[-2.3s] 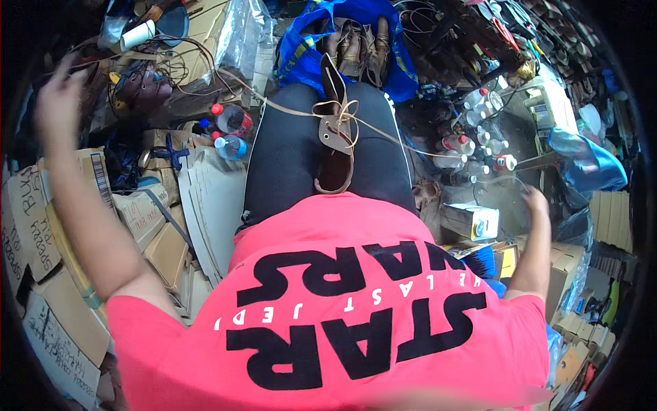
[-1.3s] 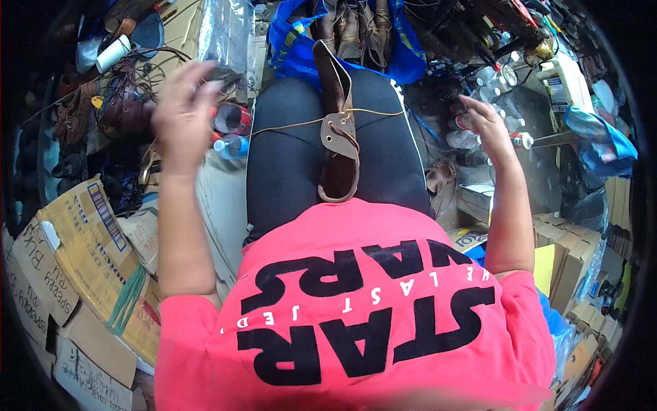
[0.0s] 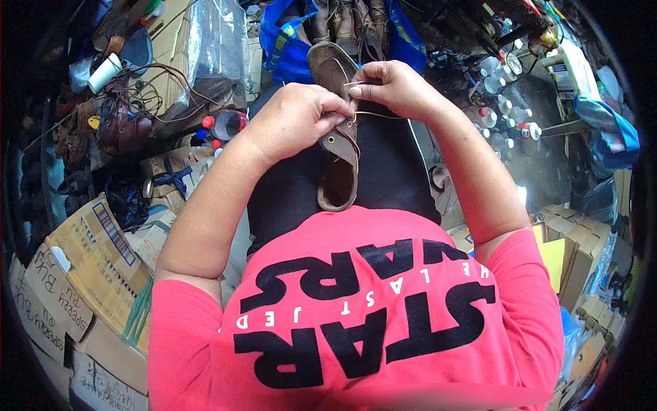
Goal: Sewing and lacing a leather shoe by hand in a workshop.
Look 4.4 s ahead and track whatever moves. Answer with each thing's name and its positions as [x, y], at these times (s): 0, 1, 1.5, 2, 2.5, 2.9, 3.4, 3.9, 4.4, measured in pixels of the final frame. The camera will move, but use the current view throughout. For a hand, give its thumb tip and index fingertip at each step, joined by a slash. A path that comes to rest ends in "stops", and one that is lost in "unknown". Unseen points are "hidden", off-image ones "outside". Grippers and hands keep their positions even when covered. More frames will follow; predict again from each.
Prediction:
brown leather shoe upper: [338, 139] [342, 147] [345, 141] [346, 149] [341, 138] [338, 140] [338, 134] [340, 133] [327, 132]
metal sewing needle: [352, 84] [351, 113] [357, 120] hidden hidden hidden [392, 93] [401, 91] [409, 90]
left hand: [337, 115]/[345, 109] [342, 124]/[345, 116] [345, 113]/[349, 108] [348, 124]/[344, 120] [332, 122]/[335, 120] [326, 125]/[335, 118] [338, 111]/[336, 91] [342, 113]/[334, 82] [334, 114]/[342, 107]
right hand: [351, 92]/[354, 89] [344, 136]/[368, 124] [378, 129]/[374, 133] [367, 134]/[368, 138] [366, 132]/[365, 138] [360, 131]/[364, 138] [402, 100]/[392, 103] [443, 94]/[439, 83] [415, 106]/[413, 96]

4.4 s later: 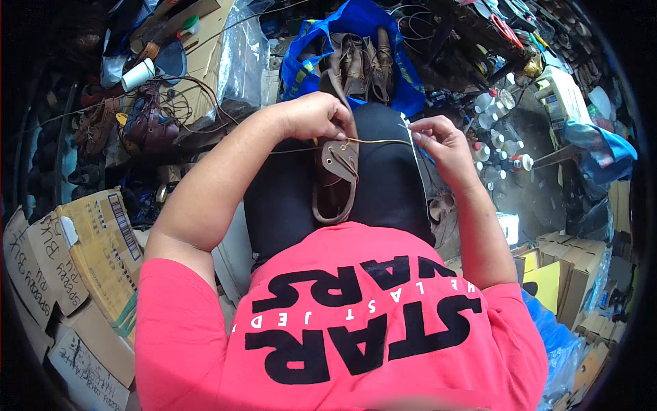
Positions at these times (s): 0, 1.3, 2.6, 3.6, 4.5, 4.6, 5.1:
brown leather shoe upper: [337, 156] [348, 156] [347, 154] [345, 151] [348, 153] [348, 150] [344, 131]
long tan sewing thread: [370, 141] [359, 140] [318, 140] [323, 137] [363, 151] [365, 149] [368, 144]
metal sewing needle: [408, 122] [366, 142] hidden hidden hidden hidden hidden
left hand: [344, 141]/[350, 136] [352, 139]/[359, 136] [347, 125]/[352, 120] [261, 114]/[267, 137] [259, 99]/[261, 127] [254, 102]/[259, 127] [355, 192]/[329, 135]
right hand: [412, 136]/[411, 128] [378, 146]/[373, 141] [367, 138]/[366, 137] [376, 153]/[384, 139] [436, 108]/[436, 138] [440, 107]/[438, 135] [392, 121]/[393, 82]

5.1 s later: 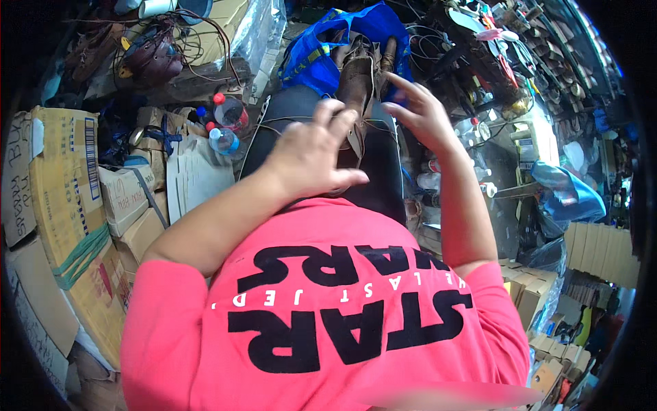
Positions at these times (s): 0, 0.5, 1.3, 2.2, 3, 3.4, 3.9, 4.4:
brown leather shoe upper: [355, 108] [362, 131] [356, 145] [353, 142] [351, 137] stops
long tan sewing thread: [374, 125] [374, 125] [379, 134] [384, 133] [376, 129] [374, 128] [375, 132] [339, 120]
metal sewing needle: hidden hidden hidden [389, 130] [375, 127] [370, 126] [369, 127] [365, 127]
left hand: [350, 167]/[339, 108] [342, 188]/[355, 138] [372, 119]/[378, 98] [372, 116]/[377, 95] [364, 113]/[367, 98] [358, 115]/[365, 110] [353, 122]/[368, 110] [282, 95]/[297, 93]
right hand: [393, 115]/[401, 83] [382, 129]/[387, 118] [387, 142]/[390, 134] [410, 146]/[404, 136] [391, 136]/[382, 128] [389, 134]/[379, 124] [382, 133]/[373, 127] [382, 140]/[374, 130]

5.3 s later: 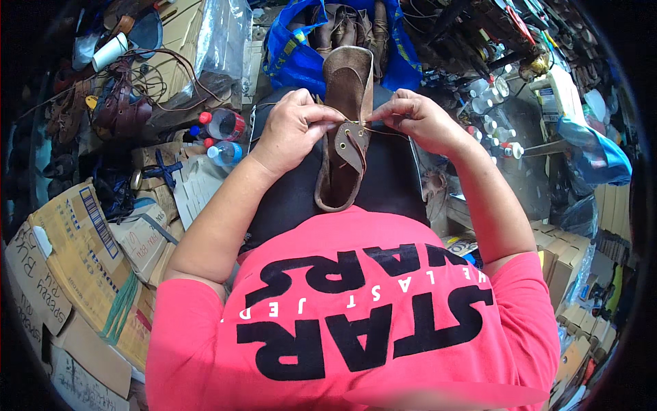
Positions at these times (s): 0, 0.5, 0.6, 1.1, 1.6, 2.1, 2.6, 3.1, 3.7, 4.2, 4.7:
brown leather shoe upper: [347, 136] [346, 136] [346, 137] [345, 136] [345, 134] [345, 134] [305, 141] [344, 135] [342, 132] [344, 154] [343, 134]
long tan sewing thread: [358, 123] [359, 125] [361, 126] [357, 123] [367, 122] [371, 117] [345, 123] [362, 119] [342, 117] [349, 135] [358, 118]
metal sewing needle: [364, 121] [364, 121] [368, 121] [364, 122] [383, 115] hidden hidden hidden hidden hidden hidden
left hand: [328, 124]/[338, 115] [336, 125]/[347, 116] [334, 126]/[347, 116] [342, 128]/[343, 118] [333, 123]/[331, 120] [334, 123]/[342, 119] [270, 139]/[279, 132] [321, 122]/[329, 118] [275, 123]/[285, 121] [74, 133]/[104, 133] [46, 135]/[37, 125]
right hand: [399, 126]/[372, 119] [386, 128]/[367, 121] [387, 131]/[368, 121] [369, 128]/[364, 119] [382, 129]/[386, 125] [407, 100]/[408, 93] [416, 115]/[415, 114] [387, 125]/[387, 119] [388, 119]/[380, 115] [467, 54]/[455, 60] [524, 193]/[527, 184]

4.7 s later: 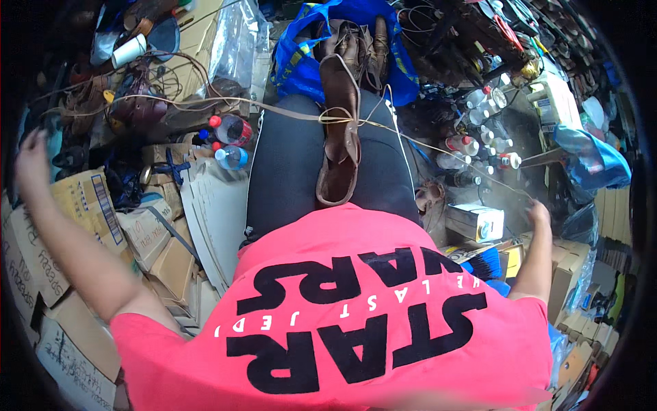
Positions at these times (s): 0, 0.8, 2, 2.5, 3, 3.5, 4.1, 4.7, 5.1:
long tan sewing thread: [353, 120] [349, 123] [363, 122] [354, 123] [314, 137] [305, 139] [339, 126] [341, 124] [358, 125]
left hand: [64, 118]/[57, 108] [167, 117]/[165, 113] [350, 121]/[349, 100] [350, 119]/[350, 112] [342, 125]/[360, 117] [359, 81]/[362, 78] [273, 128]/[274, 126] [242, 82]/[247, 99] [228, 128]/[231, 124]
right hand: [520, 200]/[523, 190] [445, 141]/[445, 137] [376, 120]/[372, 115] [372, 129]/[366, 122] [376, 130]/[366, 128] [357, 128]/[354, 127] [367, 116]/[365, 115] [428, 83]/[425, 106] [439, 126]/[439, 110]

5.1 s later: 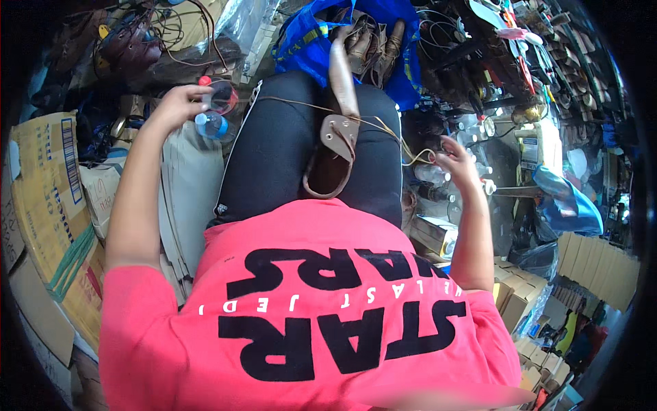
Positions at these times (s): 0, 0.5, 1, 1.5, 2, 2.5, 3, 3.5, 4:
brown leather shoe upper: [338, 127] [363, 112] [356, 131] [356, 126] [349, 115] [339, 139] stops
long tan sewing thread: [359, 119] [338, 131] [338, 131] [338, 131] [338, 131] [359, 131] [370, 138] stops
metal sewing needle: hidden hidden hidden hidden hidden hidden [383, 130] [365, 126] [362, 123]
left hand: [220, 90]/[224, 87] [350, 161]/[357, 117] [339, 181]/[350, 148] [334, 182]/[351, 140] [349, 174]/[334, 136] [365, 118]/[369, 86] [359, 112]/[366, 85] [351, 103]/[359, 99] [344, 118]/[364, 101]
right hand: [436, 140]/[438, 125] [388, 100]/[398, 89] [386, 137]/[392, 142] [375, 130]/[384, 130] [360, 108]/[365, 101] [363, 140]/[375, 142] [393, 147]/[397, 148] [382, 141]/[370, 126] [378, 131]/[367, 123]

